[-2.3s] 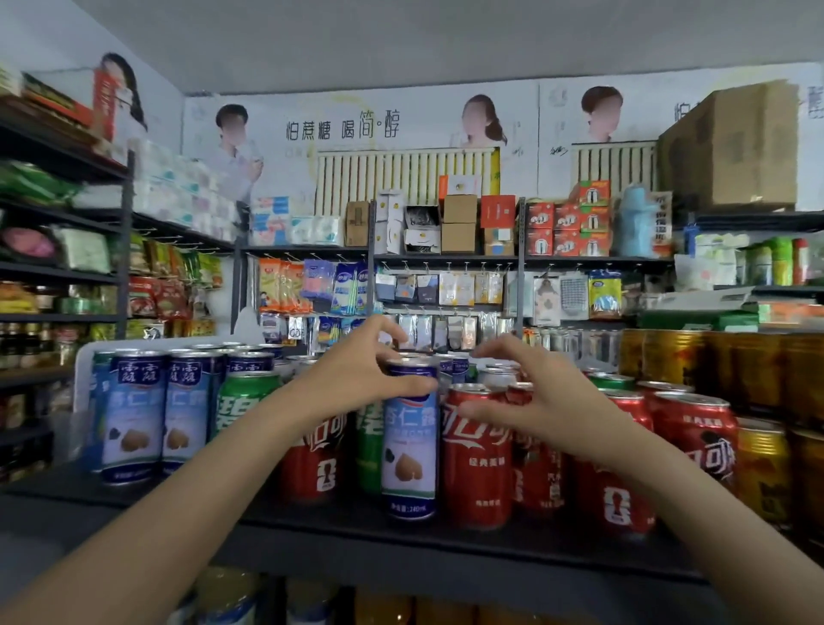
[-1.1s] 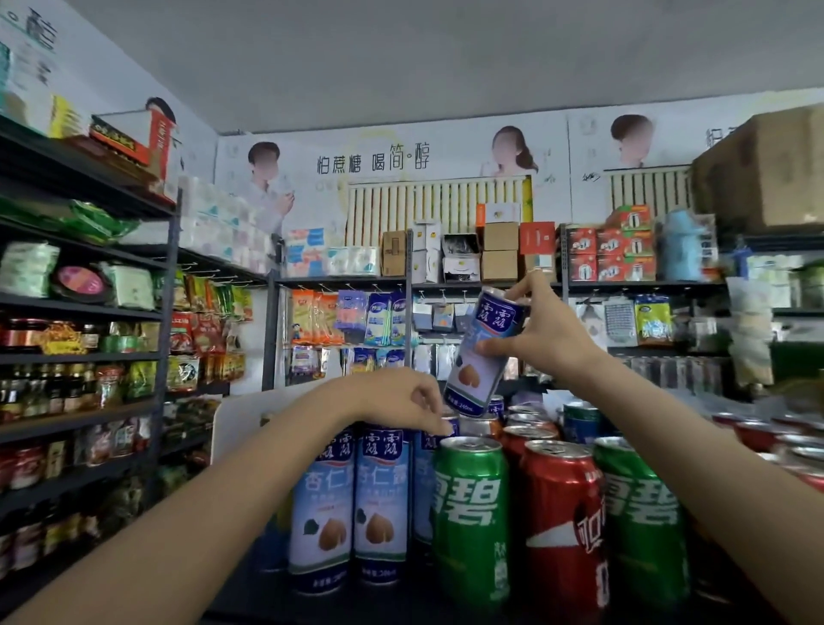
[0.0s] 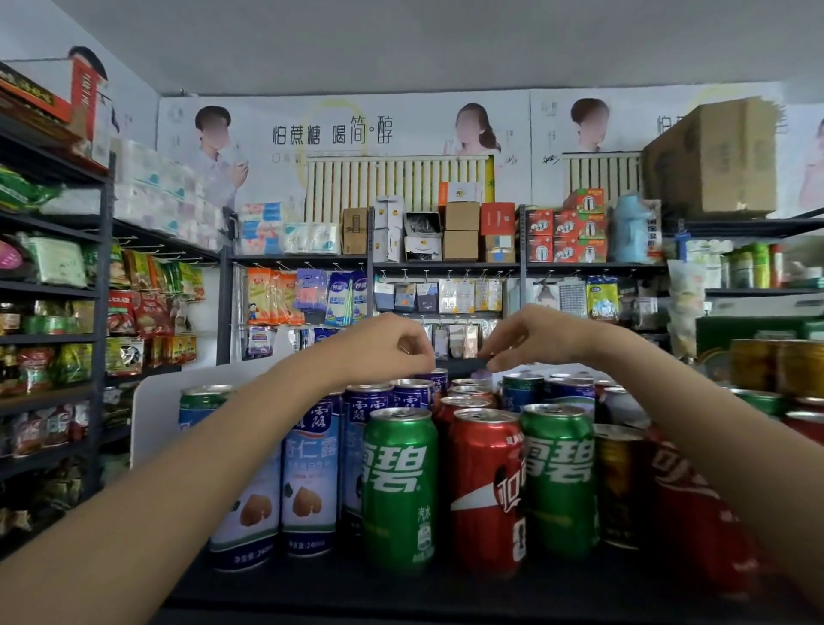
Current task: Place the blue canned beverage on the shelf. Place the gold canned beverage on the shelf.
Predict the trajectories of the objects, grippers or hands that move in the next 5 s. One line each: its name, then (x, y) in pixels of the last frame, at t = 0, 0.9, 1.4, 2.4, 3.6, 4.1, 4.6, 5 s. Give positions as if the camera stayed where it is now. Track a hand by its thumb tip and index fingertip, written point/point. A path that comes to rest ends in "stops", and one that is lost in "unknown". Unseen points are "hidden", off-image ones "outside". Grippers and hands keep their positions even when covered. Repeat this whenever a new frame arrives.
red classic Coca-Cola can: (698, 513) (720, 503) outside (680, 485) stops
gold Red Bull can: (621, 483) (621, 483) (630, 490) outside outside outside outside outside
left hand: (440, 361)/(438, 361) (648, 432)/(622, 412) (670, 478)/(622, 429) outside outside (822, 395)/outside (788, 399)/(814, 409) outside
right hand: (482, 368)/(478, 361) (724, 467)/(666, 424) outside/(741, 428) outside outside outside outside outside

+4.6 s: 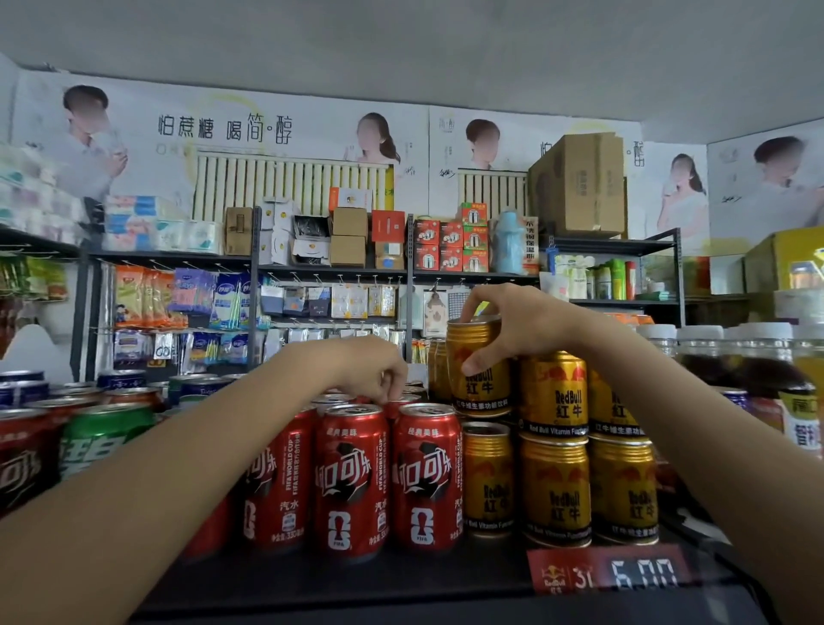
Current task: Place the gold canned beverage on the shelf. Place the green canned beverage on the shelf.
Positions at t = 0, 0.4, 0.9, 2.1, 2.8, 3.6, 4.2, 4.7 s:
gold Red Bull can: (478, 367) (481, 386) (478, 390) hidden hidden (425, 382) hidden hidden
green Sprite can: hidden hidden hidden hidden hidden (296, 315) (13, 497) (45, 513)
left hand: (381, 394)/(392, 401) (453, 429)/(450, 407) (451, 441)/(445, 408) (317, 395)/(324, 395) (305, 376)/(313, 374) (293, 338)/(289, 290) (63, 496)/(83, 368) (86, 461)/(91, 432)
right hand: (457, 366)/(457, 319) (464, 393)/(470, 342) (485, 449)/(444, 330) (391, 385)/(393, 364) (385, 391)/(399, 364) (286, 283)/(293, 217) (1, 475)/(35, 396) (193, 373)/(203, 361)

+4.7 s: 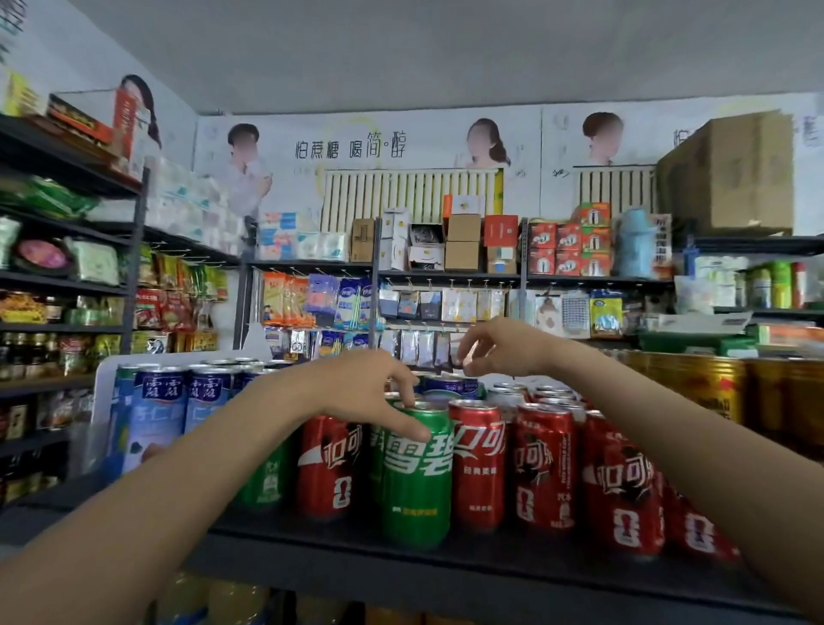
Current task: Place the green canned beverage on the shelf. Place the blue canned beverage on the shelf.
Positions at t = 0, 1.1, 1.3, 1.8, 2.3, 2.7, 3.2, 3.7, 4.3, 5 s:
green Sprite can: (417, 473) (416, 473) (415, 468) (435, 324) (443, 403) (435, 447) (440, 435) stops
blue almond drink can: (451, 390) (462, 327) (483, 297) (550, 292) (542, 312) (525, 334) (326, 314) (179, 279) (75, 360) (109, 440)
left hand: (432, 436)/(416, 414) (432, 440)/(424, 406) (428, 428)/(430, 398) (443, 294)/(422, 262) (462, 372)/(444, 344) (452, 398)/(458, 383) (291, 335)/(295, 335) (207, 382)/(213, 376) (200, 387)/(214, 370) (216, 441)/(215, 381)
right hand: (458, 371)/(457, 360) (450, 292)/(466, 272) (472, 260)/(494, 238) (533, 244)/(557, 222) (531, 270)/(547, 248) (513, 291)/(530, 271) (355, 265)/(374, 249) (252, 244)/(276, 228) (196, 320)/(223, 305) (227, 433)/(260, 386)

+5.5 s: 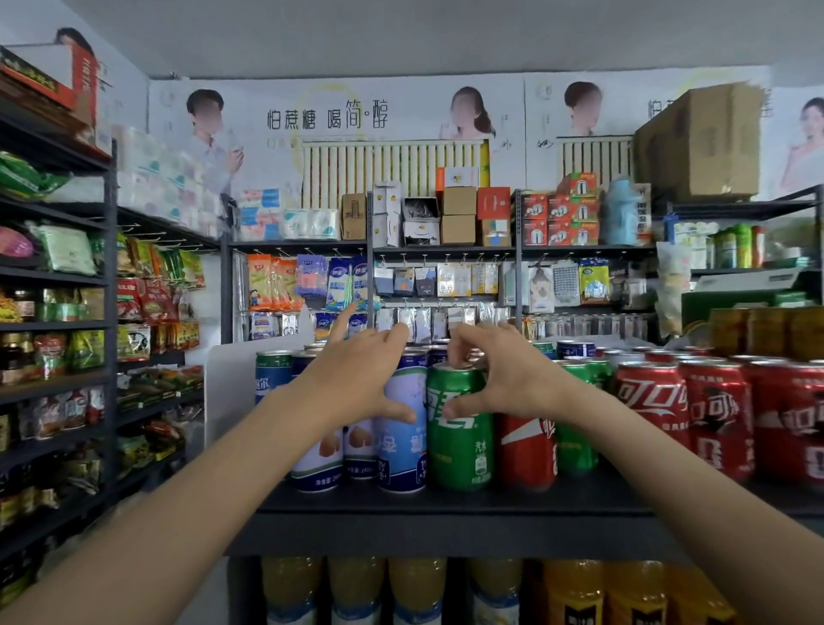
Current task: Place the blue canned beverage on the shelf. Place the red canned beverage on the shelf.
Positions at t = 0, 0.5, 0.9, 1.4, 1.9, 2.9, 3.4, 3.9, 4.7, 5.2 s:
green Sprite can: (460, 427) (601, 342) (625, 430) (589, 432) (514, 415) stops
red Coca-Cola Zero can: (527, 434) (527, 434) (524, 426) (517, 387) (520, 347) outside outside outside stops
red Coca-Cola Zero can: (792, 423) (792, 423) (792, 423) (792, 423) (792, 423) (792, 423) (792, 423) (801, 424) (812, 424) (812, 424)
left hand: (424, 415)/(401, 349) (474, 379)/(440, 319) (572, 404)/(527, 371) (569, 367)/(528, 322) (579, 322)/(529, 282) (762, 352)/(778, 358) (795, 355)/(780, 361) (737, 376)/(721, 365) (769, 394)/(732, 365) (733, 403)/(716, 366)
right hand: (435, 413)/(453, 369) (578, 322)/(590, 284) (603, 409)/(629, 370) (579, 451)/(596, 374) (552, 412)/(557, 310) outside outside (781, 410)/(752, 344) (704, 364)/(679, 346) (699, 310)/(691, 284)

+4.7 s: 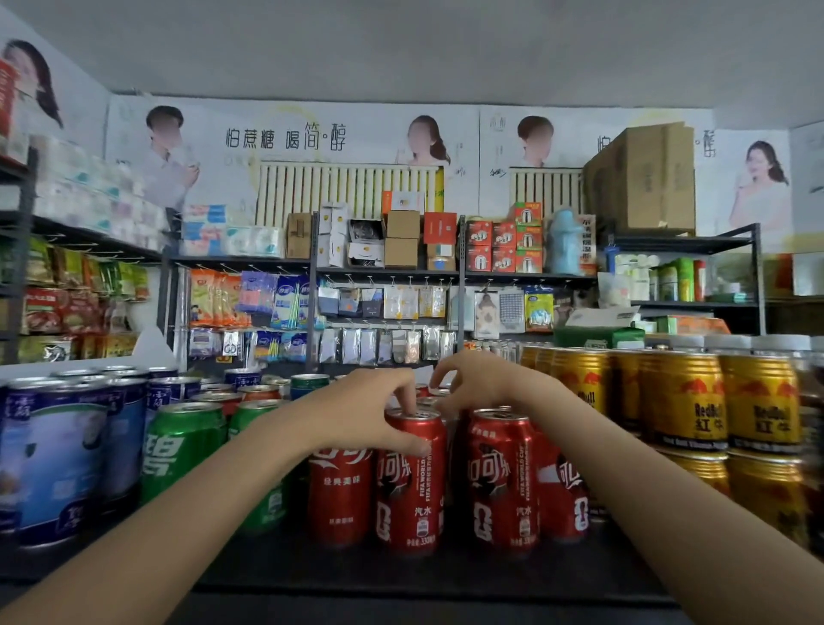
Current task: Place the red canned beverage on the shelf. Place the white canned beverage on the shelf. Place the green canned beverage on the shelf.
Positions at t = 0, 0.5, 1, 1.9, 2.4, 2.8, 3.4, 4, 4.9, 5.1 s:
green Sprite can: (182, 461) (182, 461) (182, 461) (176, 474) (227, 380) (384, 464) (404, 481) stops
green Sprite can: (260, 469) (260, 469) (260, 469) (260, 469) (260, 469) (260, 469) (260, 464) (275, 364) (299, 339) (295, 336)
white and orange Jianlibao can: hidden (441, 367) (381, 327) (12, 395) (103, 432) (161, 467) stops
gold Red Bull can: hidden hidden hidden hidden hidden hidden hidden (242, 455) (264, 432) (231, 350)
red Coca-Cola Zero can: (411, 479) (417, 473) (439, 456) (439, 456) (439, 456) hidden hidden hidden hidden hidden
left hand: (434, 449)/(418, 414) (414, 457)/(417, 414) (272, 369)/(282, 364) (52, 397)/(71, 305) (140, 434)/(134, 354) (201, 474)/(193, 382) (255, 443)/(273, 391) (225, 402)/(240, 381) (269, 412)/(288, 363) (224, 332)/(249, 297)
right hand: (432, 410)/(429, 388) (419, 351)/(428, 322) (357, 287)/(385, 259) (140, 423)/(185, 377) (187, 384)/(227, 319) (345, 462)/(367, 399) (282, 423)/(304, 377) (253, 348)/(279, 309) (263, 311)/(307, 271) (257, 307)/(306, 269)

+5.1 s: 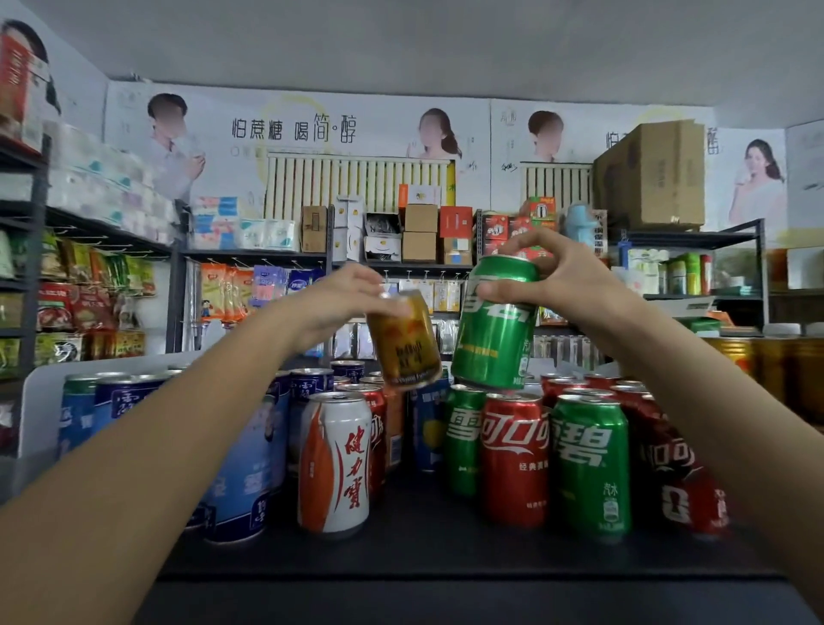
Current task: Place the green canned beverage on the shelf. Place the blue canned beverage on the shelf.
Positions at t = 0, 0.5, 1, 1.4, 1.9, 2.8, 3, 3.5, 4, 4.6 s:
green Sprite can: (496, 322) (432, 449) (434, 455) (434, 455) (434, 455) (434, 455) (434, 455) (434, 455) (434, 455) hidden
gold Red Bull can: (404, 339) (355, 313) (686, 333) outside outside hidden hidden hidden hidden hidden
blue mango juice can: hidden hidden hidden hidden hidden (430, 378) (430, 378) (428, 378) (244, 266) (47, 297)
blue mango juice can: (79, 425) (79, 425) (79, 425) (79, 425) (79, 425) (79, 425) (79, 425) (79, 425) (79, 425) (2, 457)
red Coca-Cola Zero can: (685, 474) (685, 474) (685, 474) (707, 471) (703, 473) hidden hidden hidden hidden hidden
left hand: (410, 319)/(395, 285) (394, 272)/(360, 249) (736, 277)/(653, 244) (755, 419)/(737, 404) (735, 401)/(725, 388) (412, 399)/(421, 386) (380, 381)/(389, 376) (309, 337)/(321, 344) (146, 311)/(166, 312) (49, 409)/(49, 367)
right hand: (482, 292)/(491, 255) (399, 433)/(406, 374) (659, 330)/(670, 246) (811, 486)/(815, 408) (781, 472)/(771, 408) (468, 392)/(479, 381) (428, 364)/(433, 350) (408, 344)/(418, 334) (219, 179)/(243, 189) (35, 203)/(67, 215)

